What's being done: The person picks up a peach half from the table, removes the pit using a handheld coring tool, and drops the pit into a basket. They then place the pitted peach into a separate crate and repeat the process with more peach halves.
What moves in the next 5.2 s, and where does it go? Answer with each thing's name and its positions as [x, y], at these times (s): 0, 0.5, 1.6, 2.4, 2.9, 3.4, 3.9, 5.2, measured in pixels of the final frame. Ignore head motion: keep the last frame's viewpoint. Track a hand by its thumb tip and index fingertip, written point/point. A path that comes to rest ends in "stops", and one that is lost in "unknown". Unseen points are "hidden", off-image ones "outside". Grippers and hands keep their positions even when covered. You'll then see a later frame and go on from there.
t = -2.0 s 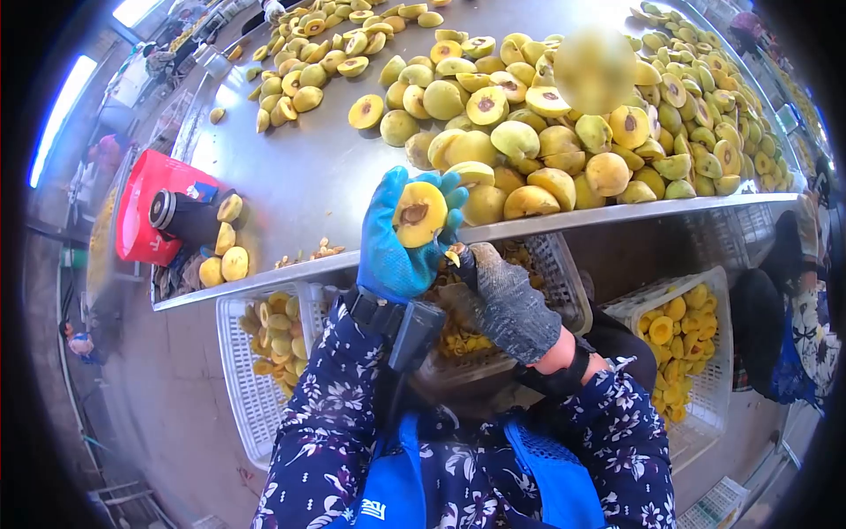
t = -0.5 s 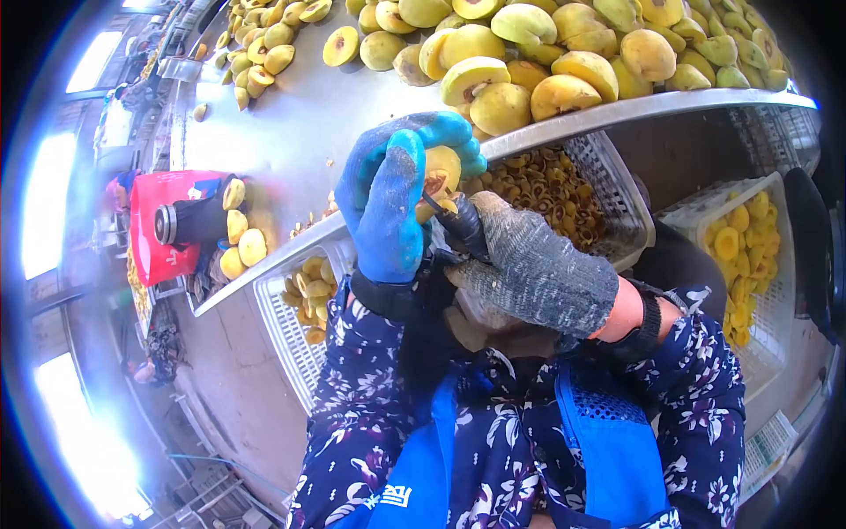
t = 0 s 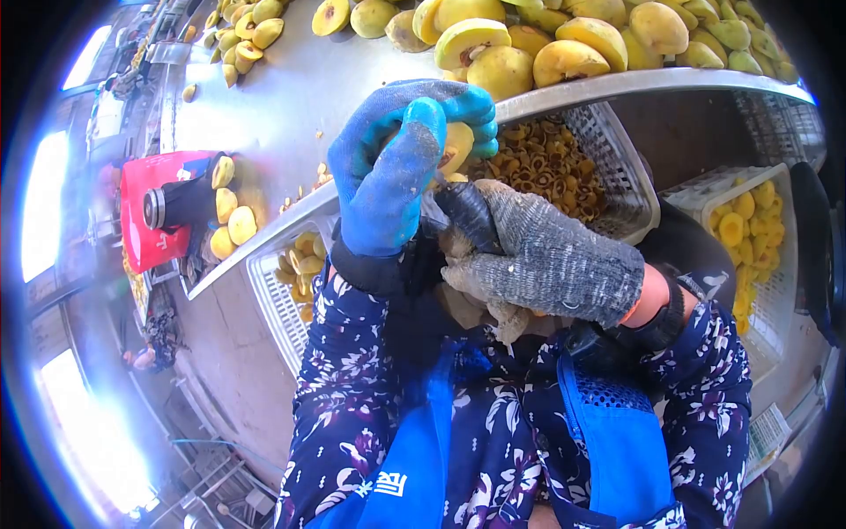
black-handled coring tool: [465, 212] [467, 222] [510, 222] [497, 110] [479, 132] [466, 142] [468, 175] [492, 232]
yellow peach half: [471, 41] [471, 41] [471, 41] [412, 78] [416, 109] [430, 116] [440, 137] [471, 174]
left hand: [408, 114]/[457, 97] [435, 121]/[470, 103] [274, 217]/[274, 203] [381, 87]/[395, 46] [353, 70]/[413, 43] [376, 80]/[418, 54] [391, 97]/[437, 70] [424, 101]/[510, 108]
right hand: [453, 278]/[442, 230] [454, 293]/[449, 258] [538, 217]/[536, 217] [478, 158]/[479, 103] [468, 172]/[474, 131] [461, 170]/[471, 141] [453, 226]/[461, 172] [479, 311]/[472, 257]

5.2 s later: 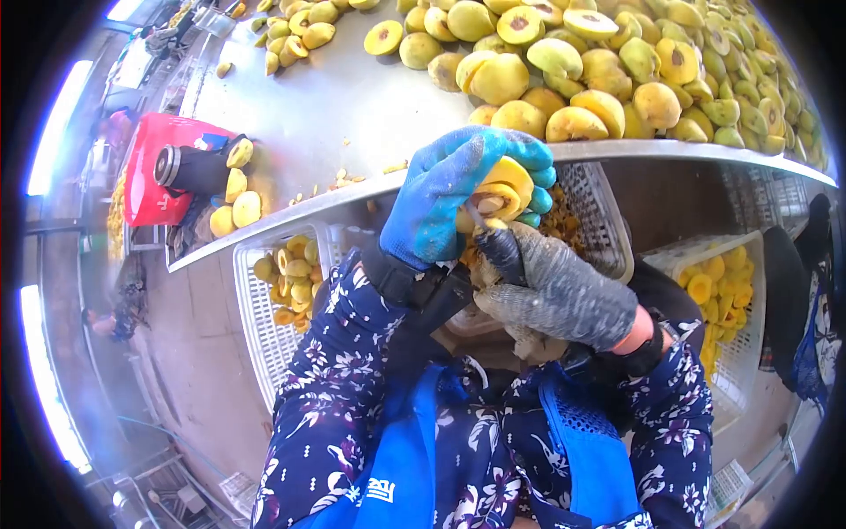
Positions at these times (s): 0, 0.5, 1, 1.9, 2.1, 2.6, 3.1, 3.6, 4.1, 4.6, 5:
black-handled coring tool: [497, 247] [503, 233] [512, 248] [588, 136] [585, 129] [514, 175] [503, 184] [524, 176] [506, 185] [500, 214] [502, 231]
yellow peach half: [497, 193] [474, 187] hidden hidden hidden hidden hidden hidden hidden hidden hidden
yellow peach half: [518, 120] [518, 120] [518, 120] [523, 155] [533, 151] [470, 138] [471, 139] [493, 138] [484, 157] [492, 176] [498, 191]
left hand: [481, 130]/[531, 152] [469, 146]/[491, 151] [400, 174]/[382, 128] [506, 131]/[513, 112] [534, 131]/[536, 105] [423, 96]/[488, 91] [424, 99]/[475, 78] [456, 96]/[493, 83] [460, 119]/[496, 103] [457, 136]/[496, 116] [484, 147]/[521, 147]
right hand: [479, 309]/[474, 268] [525, 242]/[517, 228] [531, 249]/[531, 251] [569, 154]/[550, 139] [560, 144]/[552, 124] [500, 202]/[516, 174] [478, 221]/[497, 180] [509, 204]/[523, 164] [498, 207]/[511, 187] [486, 243]/[504, 217] [484, 265]/[493, 221]

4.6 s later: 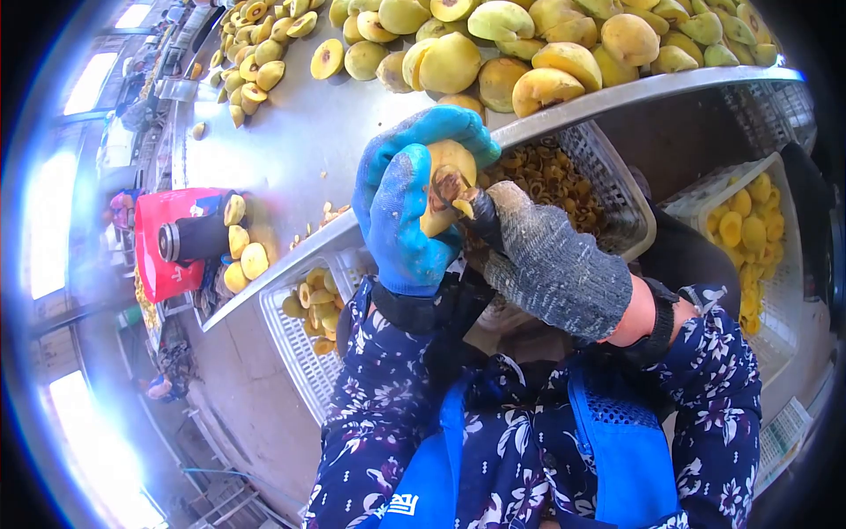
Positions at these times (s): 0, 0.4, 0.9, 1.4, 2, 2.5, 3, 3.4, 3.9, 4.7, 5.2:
black-handled coring tool: [481, 216] [484, 236] [488, 247] [509, 275] [495, 241] [521, 238] [508, 238] [487, 162] [472, 177] [471, 219] [465, 231]
yellow peach half: [447, 185] [460, 200] [473, 203] [492, 230] [397, 249] hidden hidden hidden hidden hidden hidden
yellow peach half: [460, 104] [460, 104] [460, 104] [460, 104] [460, 104] [460, 104] [442, 113] [412, 135] [437, 155] [445, 190] [445, 189]
left hand: [387, 158]/[435, 114] [422, 159]/[476, 139] [447, 173]/[490, 152] [482, 201]/[534, 196] [369, 205]/[406, 183] [452, 130]/[406, 113] [449, 112]/[416, 98] [357, 119]/[405, 85] [367, 128]/[437, 101] [416, 141]/[460, 138] [398, 144]/[462, 140]
right hand: [473, 251]/[487, 217] [473, 278]/[473, 227] [476, 294]/[477, 237] [514, 336]/[511, 322] [519, 248]/[513, 232] [546, 231]/[545, 233] [532, 247]/[528, 233] [477, 209]/[484, 157] [469, 212]/[480, 181] [457, 252]/[469, 214] [450, 283]/[444, 246]

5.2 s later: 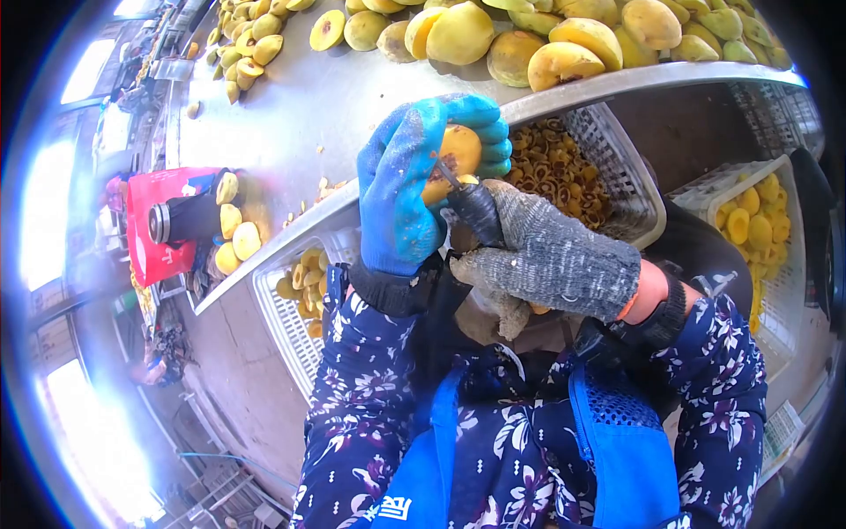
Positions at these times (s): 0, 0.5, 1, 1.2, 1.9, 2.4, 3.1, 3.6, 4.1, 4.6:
black-handled coring tool: [473, 209] [488, 210] [485, 235] [490, 224] [481, 219] [476, 214] [523, 203] [513, 194] [533, 142] [497, 149]
yellow peach half: [452, 161] [462, 159] [482, 172] [465, 166] [367, 233] [456, 210] hidden hidden hidden hidden
yellow peach half: [456, 33] [456, 33] [456, 33] [456, 33] [456, 33] [456, 33] [456, 33] [449, 23] [397, 61] [447, 130]
left hand: [401, 109]/[472, 110] [418, 95]/[483, 93] [445, 101]/[509, 126] [403, 101]/[491, 110] [337, 175]/[390, 183] [431, 167]/[460, 126] [284, 290]/[280, 263] [460, 53]/[485, 18] [340, 37]/[378, 29] [383, 94]/[437, 78]
right hand: [455, 266]/[448, 225] [491, 296]/[474, 274] [492, 323]/[466, 299] [476, 290]/[472, 251] [509, 233]/[502, 215] [506, 219]/[506, 198] [555, 197]/[553, 195] [549, 196]/[548, 193] [521, 187]/[524, 130] [502, 180]/[502, 142]

